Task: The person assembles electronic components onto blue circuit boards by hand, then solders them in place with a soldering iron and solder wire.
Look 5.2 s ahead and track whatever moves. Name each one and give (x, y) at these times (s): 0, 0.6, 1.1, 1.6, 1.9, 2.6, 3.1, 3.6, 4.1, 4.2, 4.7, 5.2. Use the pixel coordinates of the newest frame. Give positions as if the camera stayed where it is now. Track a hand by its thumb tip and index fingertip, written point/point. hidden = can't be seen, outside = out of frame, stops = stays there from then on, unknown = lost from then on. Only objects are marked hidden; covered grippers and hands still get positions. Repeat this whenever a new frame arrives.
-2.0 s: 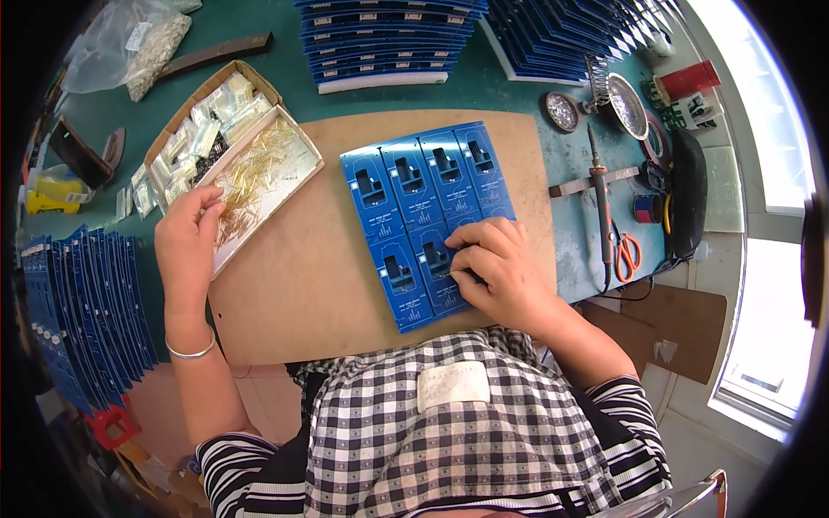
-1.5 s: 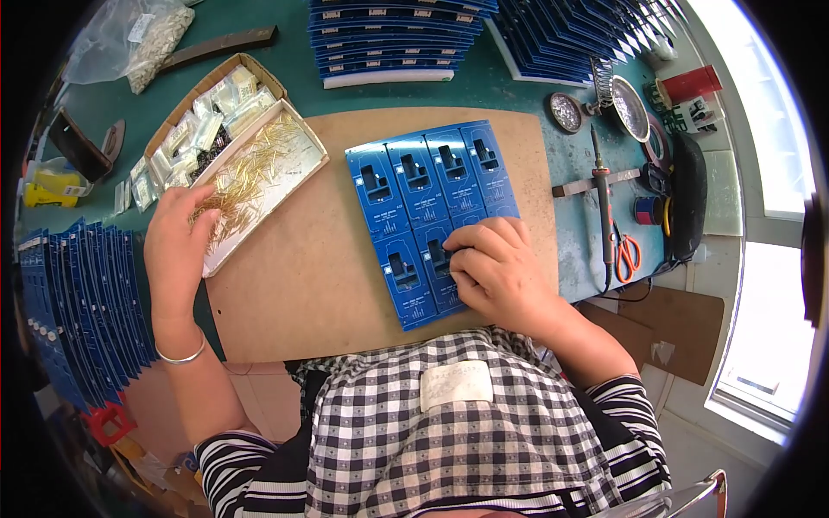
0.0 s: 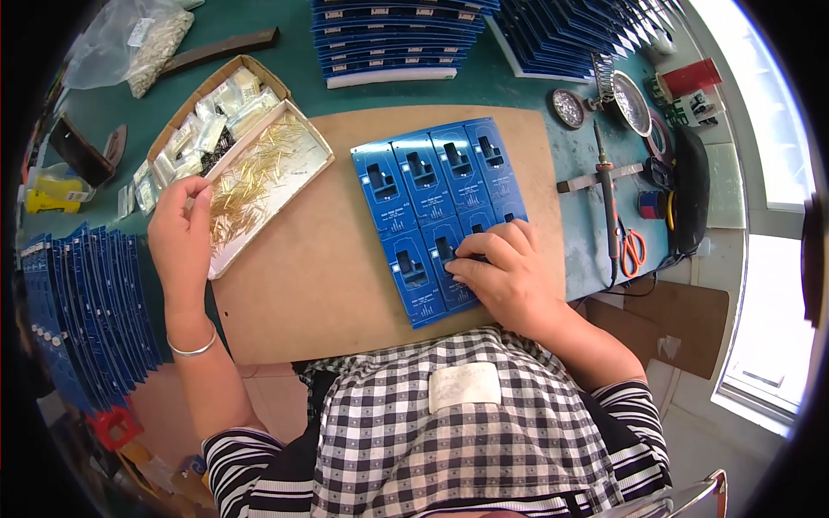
thin silver solder wire: hidden hidden hidden hidden (343, 247) (363, 247) (372, 250) (372, 244) hidden hidden hidden hidden
small gold-leaded component: hidden hidden hidden (239, 205) (394, 284) (406, 287) (411, 284) (409, 280) (393, 266) (398, 267) (427, 256) (424, 278)
left hand: (203, 192)/(200, 186) (205, 194)/(202, 188) (206, 192)/(203, 188) (236, 208)/(235, 190) (382, 288)/(388, 273) (398, 294)/(400, 261) (405, 294)/(406, 262) (405, 288)/(405, 259) (388, 277)/(385, 244) (388, 277)/(384, 244) (339, 253)/(336, 229) (236, 204)/(232, 187)
right hand: (471, 278)/(457, 267) (472, 274)/(465, 265) (475, 285)/(460, 268) (467, 316)/(467, 267) (458, 311)/(457, 265) (419, 289)/(417, 278) (419, 286)/(419, 281) (422, 284)/(422, 279) (404, 270)/(403, 265) (405, 271)/(404, 265) (440, 245)/(438, 246) (459, 281)/(436, 275)

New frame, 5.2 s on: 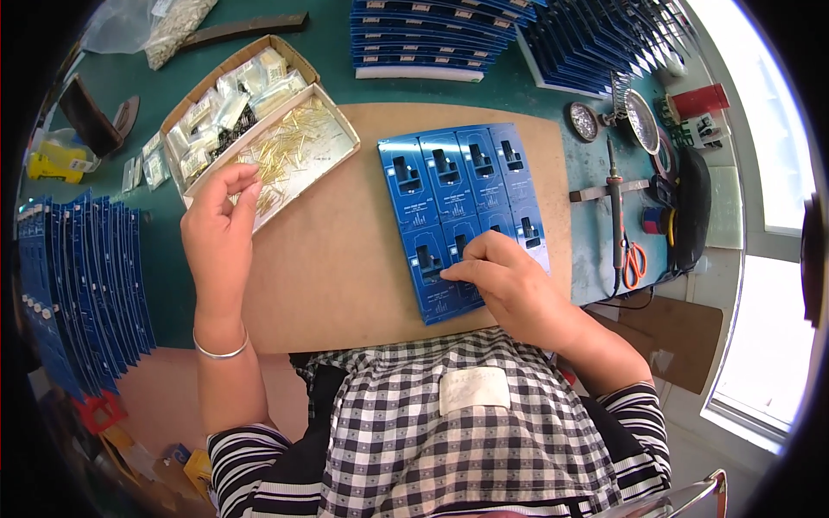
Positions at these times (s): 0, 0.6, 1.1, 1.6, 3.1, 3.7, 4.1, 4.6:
grey and orange soldering iron: (617, 205) (617, 205) (617, 205) (617, 205) (617, 205) (617, 205) (609, 204) (578, 221)
thin silver solder wire: hidden hidden hidden hidden hidden hidden (410, 256) (491, 264)
left hand: (252, 185)/(249, 167) (263, 188)/(260, 168) (270, 185)/(255, 157) (267, 184)/(250, 150) (421, 288)/(419, 269) (388, 285)/(388, 247) (388, 264)/(391, 241) (474, 277)/(474, 262)
right hand: (473, 280)/(452, 272) (461, 279)/(428, 258) (456, 282)/(422, 252) (444, 290)/(413, 263) (464, 292)/(448, 257) (590, 240)/(573, 216) (625, 237)/(605, 208) (529, 279)/(564, 257)

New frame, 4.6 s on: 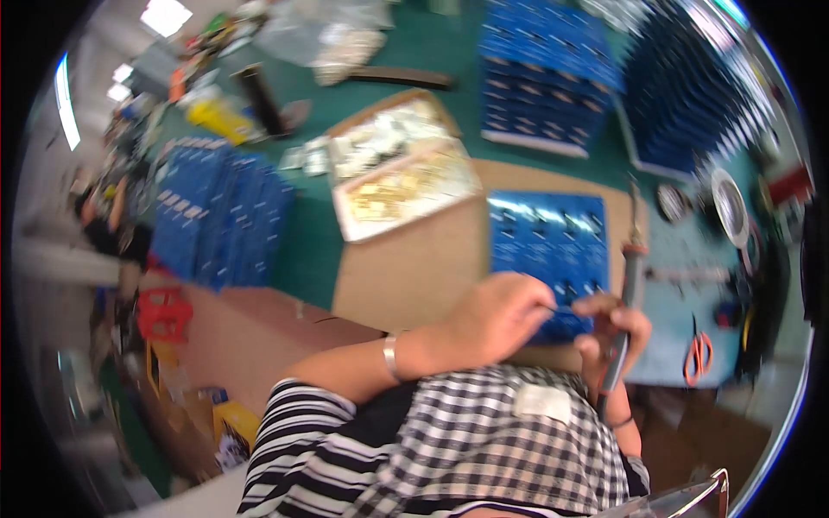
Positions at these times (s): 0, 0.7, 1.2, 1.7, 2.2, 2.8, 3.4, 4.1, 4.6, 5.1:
grey and orange soldering iron: (632, 285) (636, 265) (670, 255) (613, 270) (598, 266) (592, 264) (592, 270) (626, 266) (622, 261) (617, 273)
thin silver solder wire: (558, 310) (497, 247) (453, 206) (492, 224) (494, 228) (497, 228) (497, 231) (521, 228) (528, 228) (525, 216)
left hand: (542, 316)/(545, 303) (538, 298)/(535, 293) (442, 211)/(442, 208) (473, 230)/(472, 226) (474, 236)/(476, 229) (479, 233)/(479, 230) (478, 238)/(480, 231) (501, 231)/(507, 225) (509, 233)/(513, 228) (505, 220)/(510, 213)
right hand: (585, 331)/(618, 317) (604, 285)/(628, 268) (656, 289)/(680, 253) (608, 281)/(613, 269) (590, 273)/(597, 266) (588, 268)/(595, 269) (586, 282)/(595, 273) (620, 279)/(620, 265) (617, 273)/(620, 267) (611, 290)/(615, 275)

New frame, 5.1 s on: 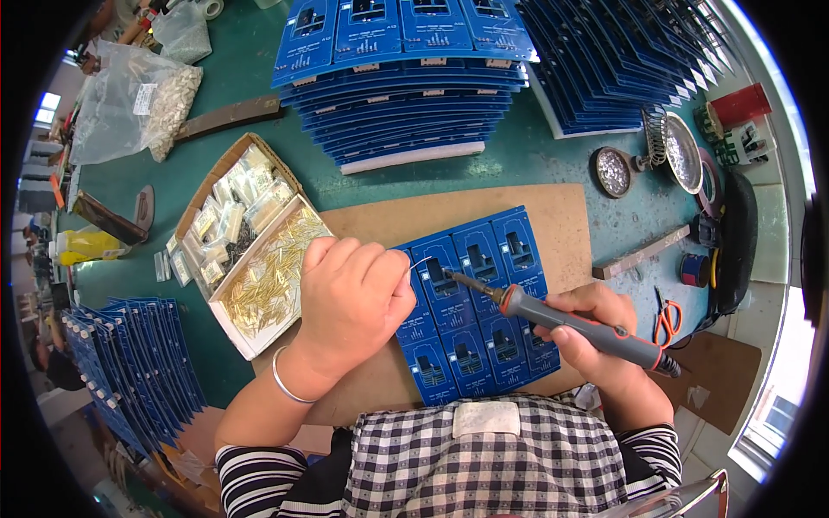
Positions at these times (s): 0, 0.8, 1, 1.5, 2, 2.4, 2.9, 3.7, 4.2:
grey and orange soldering iron: (553, 319) (593, 294) (592, 296) (608, 302) (622, 288) (616, 286) (625, 295) (605, 325) (609, 325)
thin silver solder wire: (414, 265) (460, 268) (469, 265) (458, 247) (500, 247) (504, 245) (493, 244) (509, 266) (495, 264)
left hand: (392, 277)/(394, 274) (439, 276)/(443, 274) (445, 272)/(450, 271) (437, 252)/(443, 251) (474, 255)/(482, 254) (480, 251)/(488, 250) (470, 249)/(477, 248) (491, 268)/(500, 263) (478, 269)/(483, 262)
right hand: (548, 334)/(551, 306) (586, 300)/(586, 286) (585, 302)/(584, 286) (603, 309)/(600, 290) (614, 295)/(610, 274) (611, 295)/(606, 273) (617, 302)/(614, 280) (600, 346)/(601, 320) (607, 347)/(604, 318)

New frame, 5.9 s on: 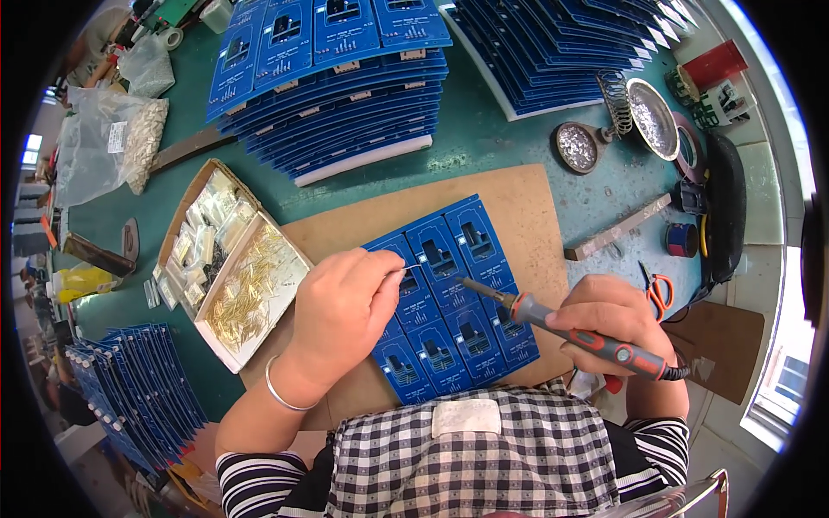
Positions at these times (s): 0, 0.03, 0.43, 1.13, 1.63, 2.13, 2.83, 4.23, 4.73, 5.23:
grey and orange soldering iron: (566, 326) (561, 328) (552, 337) (516, 340) (518, 341) (488, 363) (472, 360) (527, 385) (517, 386) (539, 389)
thin silver solder wire: (408, 267) (406, 267) (404, 281) (394, 294) (385, 293) (354, 306) (363, 313) (397, 370) (397, 366) (383, 360)
left hand: (397, 279)/(393, 275) (396, 278)/(393, 274) (386, 290)/(380, 281) (376, 301)/(375, 299) (366, 304)/(364, 298) (338, 316)/(334, 312) (349, 320)/(344, 317) (383, 374)/(379, 379) (384, 371)/(381, 375) (369, 369)/(366, 375)
right hand: (568, 347)/(554, 317) (564, 348)/(550, 320) (552, 362)/(540, 332) (523, 364)/(503, 335) (525, 365)/(505, 338) (500, 381)/(474, 359) (487, 379)/(455, 356) (521, 390)/(522, 367) (508, 397)/(517, 367) (530, 399)/(533, 372)

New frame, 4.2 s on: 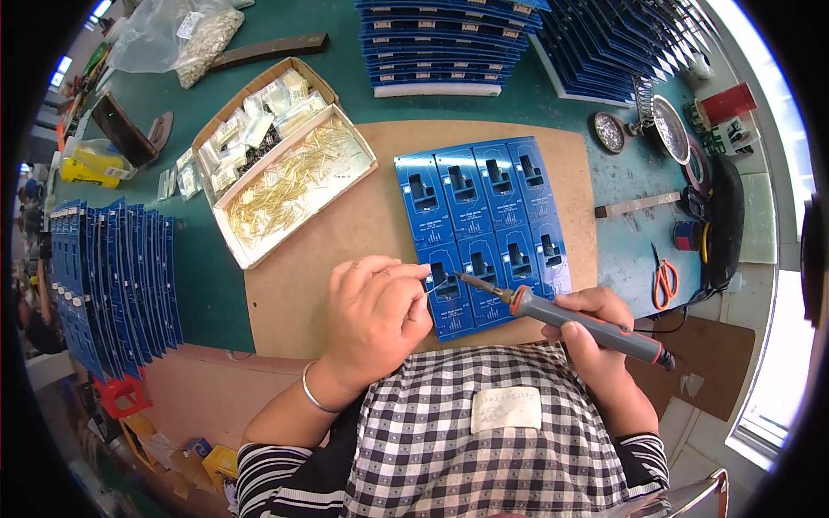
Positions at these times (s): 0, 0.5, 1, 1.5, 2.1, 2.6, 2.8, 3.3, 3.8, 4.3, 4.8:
grey and orange soldering iron: (563, 319) (556, 316) (576, 321) (602, 305) (585, 303) (618, 302) (595, 306) (585, 302) (583, 304) (635, 288) (614, 289)
thin silver solder wire: (433, 290) (432, 286) (420, 277) (467, 275) (465, 276) (463, 274) (468, 278) (468, 276) (463, 272) (477, 265) (499, 267)
left hand: (414, 296)/(414, 295) (415, 293)/(416, 291) (400, 289)/(400, 289) (444, 283)/(450, 282) (443, 281)/(452, 281) (443, 280)/(451, 277) (445, 287)/(452, 287) (446, 285)/(453, 285) (442, 280)/(449, 278) (455, 272)/(464, 271) (477, 275)/(486, 272)
right hand: (558, 322)/(559, 300) (550, 322)/(553, 301) (570, 329)/(570, 305) (603, 307)/(599, 293) (578, 307)/(576, 291) (618, 305)/(612, 291) (593, 310)/(590, 294) (584, 304)/(580, 290) (578, 306)/(577, 292) (639, 287)/(631, 277) (611, 288)/(607, 278)

